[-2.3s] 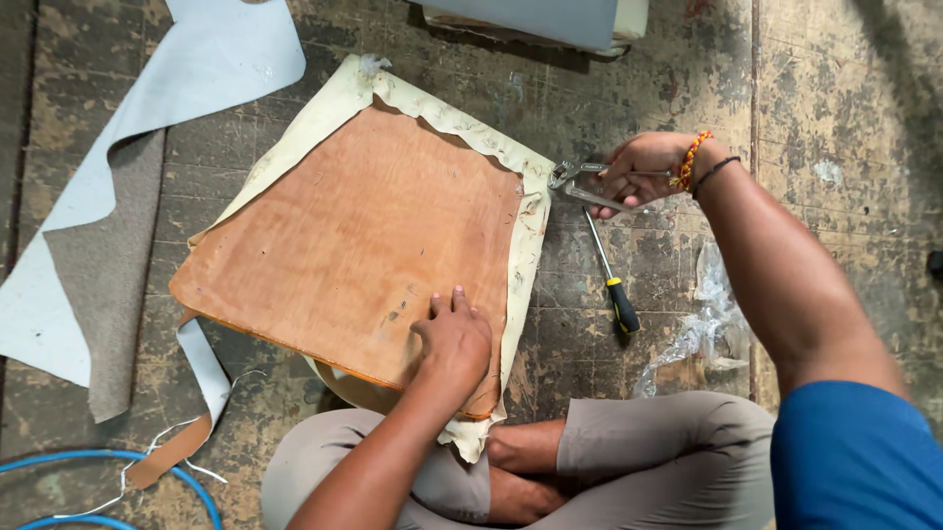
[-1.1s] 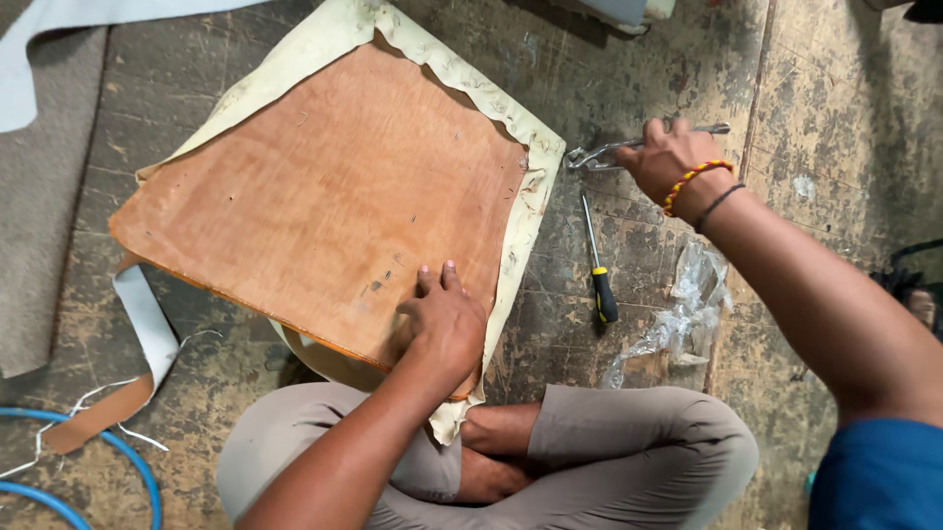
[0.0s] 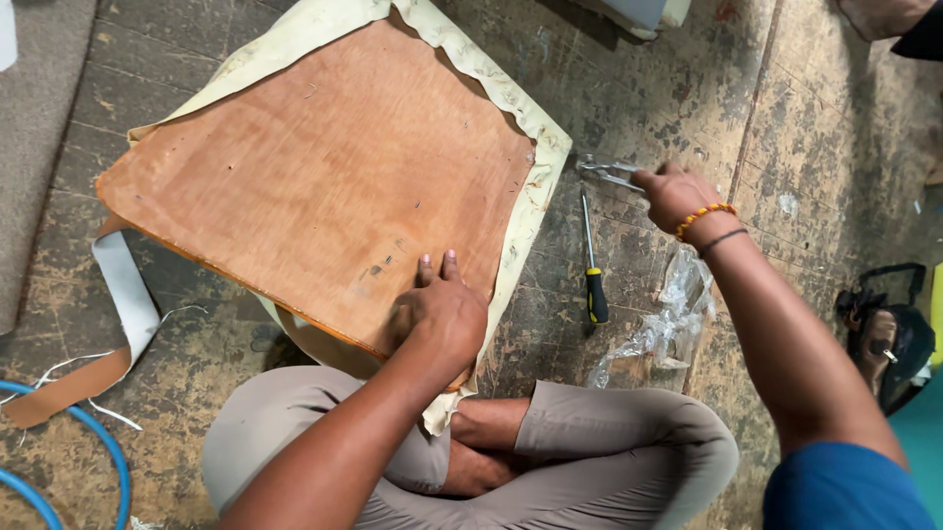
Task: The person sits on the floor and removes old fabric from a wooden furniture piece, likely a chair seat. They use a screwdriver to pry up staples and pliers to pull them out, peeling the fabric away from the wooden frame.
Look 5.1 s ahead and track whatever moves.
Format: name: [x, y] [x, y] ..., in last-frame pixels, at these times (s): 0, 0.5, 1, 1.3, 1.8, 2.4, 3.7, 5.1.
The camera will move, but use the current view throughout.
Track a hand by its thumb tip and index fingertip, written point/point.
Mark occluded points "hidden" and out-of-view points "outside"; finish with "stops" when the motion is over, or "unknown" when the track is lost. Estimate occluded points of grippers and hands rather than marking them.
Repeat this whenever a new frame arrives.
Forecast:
wooden chair seat with cream fabric: [346, 180] [346, 180] [346, 180] [346, 180] [346, 180] [346, 180] [350, 176] outside
metal pincer pliers: [619, 175] [612, 134] [598, 146] [621, 174] [607, 125] [596, 143] [555, 286] [555, 291]
left hand: [469, 316]/[467, 296] [467, 318]/[461, 291] [470, 311]/[464, 292] [469, 315]/[462, 292] [467, 326]/[465, 292] [467, 328]/[463, 290] [429, 262]/[406, 230] [353, 327]/[248, 233]
right hand: [660, 196]/[633, 183] [622, 148]/[611, 142] [625, 151]/[622, 147] [645, 187]/[626, 175] [626, 139]/[628, 132] [627, 151]/[646, 153] [557, 287]/[571, 284] [448, 258]/[370, 256]

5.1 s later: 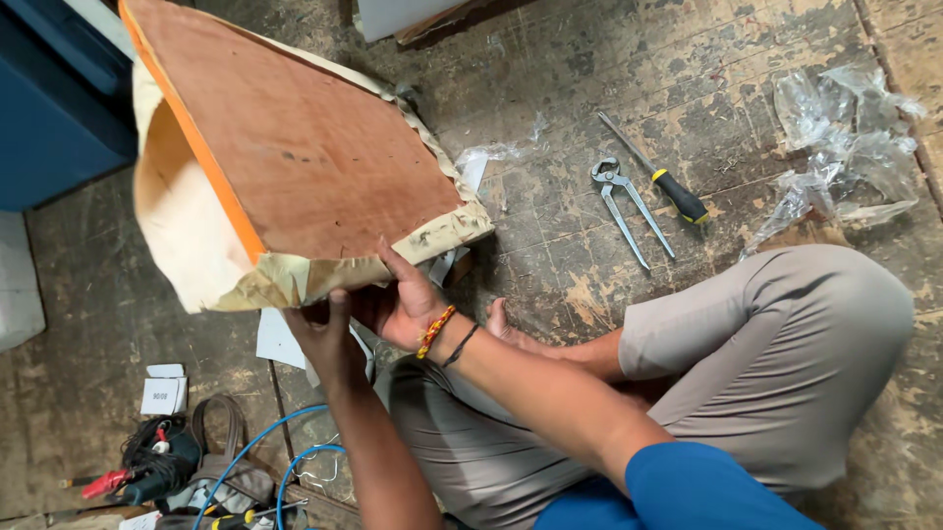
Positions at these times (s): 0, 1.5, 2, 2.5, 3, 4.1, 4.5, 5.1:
wooden chair seat with cream fabric: [295, 159] [410, 195] [400, 193] [395, 192] [384, 192] [396, 207] stops
metal pincer pliers: [629, 209] [629, 209] [629, 209] [631, 204] [651, 171] [596, 177] [579, 186] [621, 205]
left hand: [351, 289]/[297, 267] [304, 240]/[328, 232] [483, 241]/[473, 229] [510, 243]/[502, 225] [543, 147]/[549, 143] [557, 210]/[557, 201] stops
right hand: [378, 231]/[340, 251] [472, 303]/[500, 263] [609, 229]/[656, 189] [604, 215]/[626, 215] [634, 199]/[627, 187] [597, 188]/[609, 188] [556, 196]/[582, 194] [621, 242]/[599, 212]

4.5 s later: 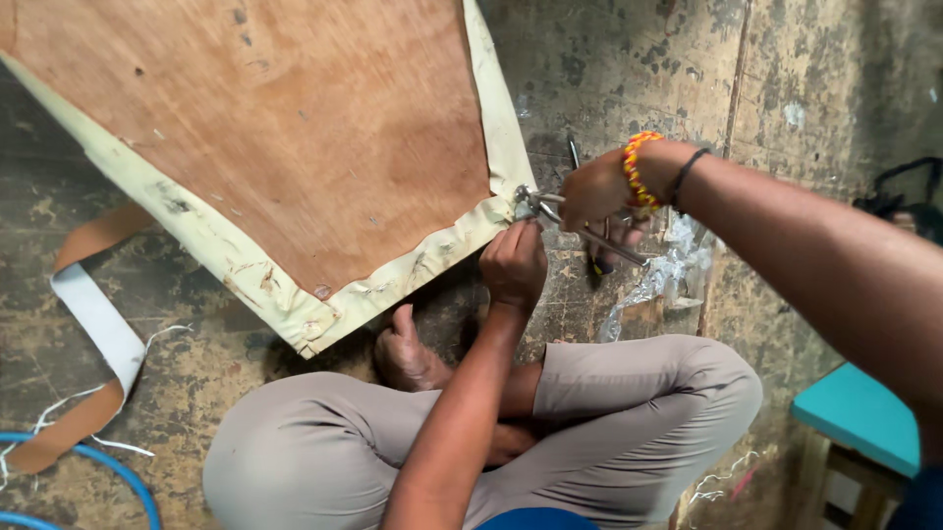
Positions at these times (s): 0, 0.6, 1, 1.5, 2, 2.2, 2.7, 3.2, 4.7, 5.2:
metal pincer pliers: [567, 218] [566, 243] [572, 266] [578, 253] [568, 233] [567, 241] [605, 265] [579, 210] [648, 253] [592, 267]
small clear plastic scrap: [523, 213] [523, 218] [527, 221] [532, 233] [535, 248] [534, 245] [539, 257] stops
left hand: [533, 228]/[534, 226] [531, 233]/[534, 228] [529, 235]/[528, 229] [536, 252]/[539, 246] [535, 258]/[536, 249] [531, 254]/[532, 247] [539, 283]/[539, 277] [531, 382]/[530, 372] [515, 282]/[500, 277] [511, 175]/[496, 161]
right hand: [567, 230]/[589, 239] [577, 289]/[556, 246] [576, 291]/[553, 257] [582, 260]/[571, 251] [568, 245]/[568, 235] [576, 274]/[564, 252] [610, 276]/[591, 258] [586, 235]/[586, 224] [646, 266]/[637, 242] [617, 294]/[613, 278]

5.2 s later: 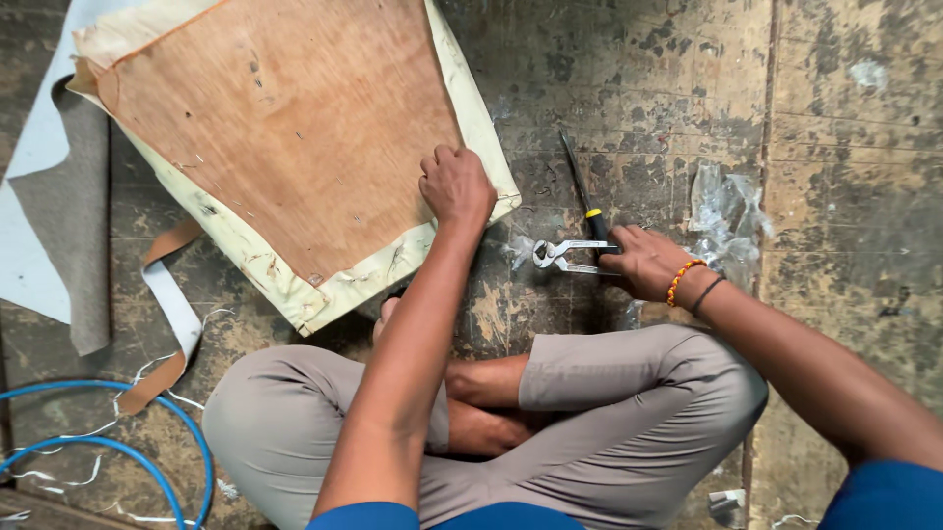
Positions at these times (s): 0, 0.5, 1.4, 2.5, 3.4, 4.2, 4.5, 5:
wooden chair seat with cream fabric: [295, 135] [313, 130] [302, 130] [296, 137] stops
black and yellow screwdriver: [591, 206] [591, 206] [640, 181] [540, 260] [524, 258] [521, 269] [533, 268] [512, 269]
left hand: [475, 167]/[461, 157] [524, 121]/[514, 111] [526, 154]/[510, 120] [514, 174]/[511, 152] [511, 142]/[508, 135] [512, 136]/[507, 133] [512, 135]/[507, 131] [514, 130]/[509, 122]
right hand: [611, 283]/[606, 267] [609, 295]/[604, 273] [623, 223]/[629, 215] [548, 295]/[552, 257] [527, 294]/[531, 260] [509, 297]/[526, 267] [525, 288]/[540, 261] [497, 285]/[514, 262]

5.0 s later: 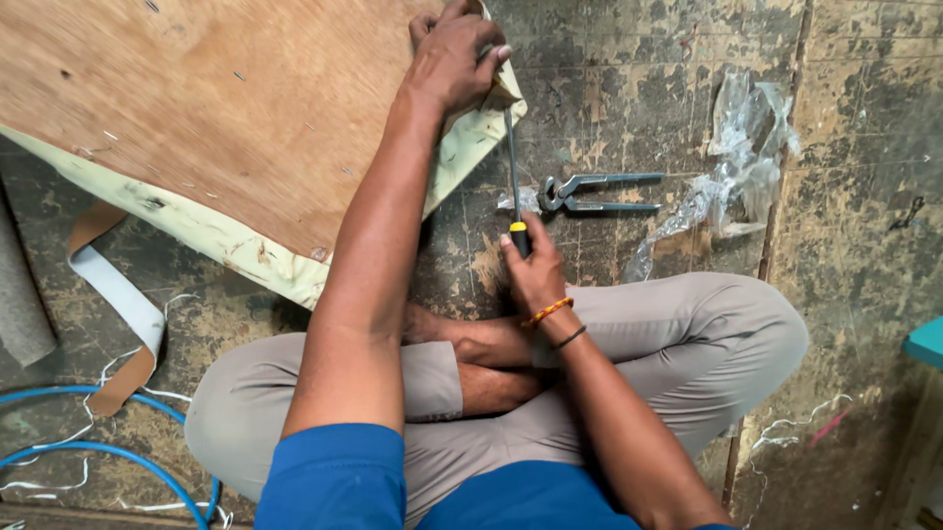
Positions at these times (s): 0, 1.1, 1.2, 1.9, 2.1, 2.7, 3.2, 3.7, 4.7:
wooden chair seat with cream fabric: [240, 77] [227, 70] [225, 67] [229, 66] [223, 61] [236, 80] stops
metal pincer pliers: [595, 193] [595, 193] [595, 193] [597, 193] [589, 192] [599, 179] [576, 136] [573, 125] [577, 197]
black and yellow screwdriver: [517, 213] [610, 194] [642, 165] [666, 79] stops
left hand: [520, 44]/[512, 32] [519, 52]/[510, 18] [516, 59]/[507, 11] [509, 88]/[497, 80] [504, 90]/[495, 83] [488, 216]/[466, 193] [508, 327]/[486, 293] [496, 315]/[482, 291] [487, 296]/[472, 278]
right hand: [504, 236]/[520, 208] [600, 229]/[603, 198] [630, 203]/[645, 183] [623, 219]/[624, 176] [625, 194]/[611, 170] [621, 207]/[592, 193] [588, 147]/[583, 153] [580, 141]/[583, 146] [593, 221]/[563, 185]

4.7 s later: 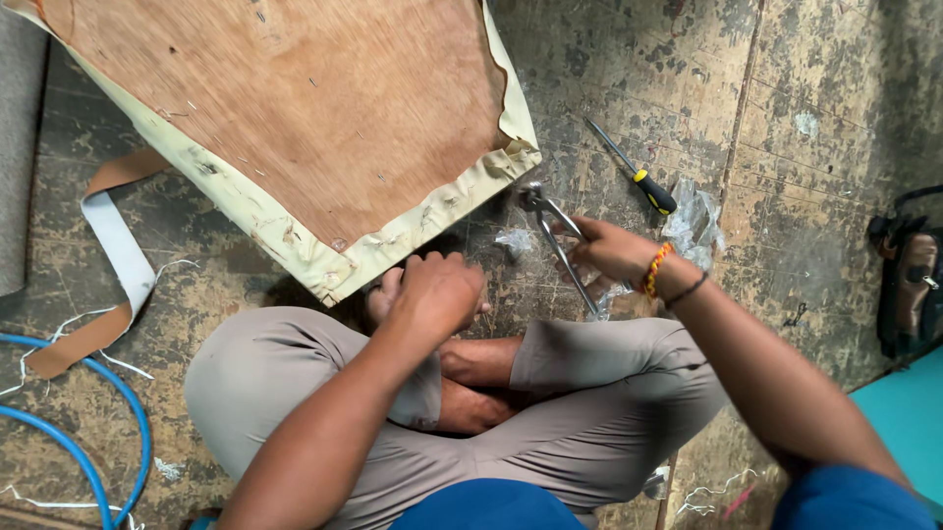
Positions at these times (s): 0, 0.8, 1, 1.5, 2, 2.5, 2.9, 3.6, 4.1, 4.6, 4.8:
wooden chair seat with cream fabric: [298, 79] [298, 79] [298, 79] [293, 86] [298, 96] [299, 102] [302, 102] [296, 89] [287, 79] [306, 76] [307, 72]
metal pincer pliers: [561, 240] [546, 185] [541, 216] [564, 261] [561, 222] [541, 182] [536, 209] [595, 247] [593, 242] [596, 229] [604, 188]
left hand: [477, 308]/[465, 291] [481, 299]/[480, 297] [483, 297]/[471, 282] [500, 156]/[489, 140] [503, 145]/[495, 137] [492, 119]/[497, 127] [490, 132]/[495, 134] [510, 219]/[511, 212] [507, 187]/[515, 184] [538, 160]/[525, 159] [535, 176]/[525, 177]
right hand: [574, 260]/[551, 230] [568, 202]/[547, 188] [566, 246]/[548, 219] [573, 278]/[555, 253] [581, 241]/[560, 216] [549, 194]/[542, 168] [562, 247]/[543, 210] [597, 253]/[585, 235] [591, 252]/[584, 234] [584, 244]/[585, 221] [569, 215]/[607, 174]

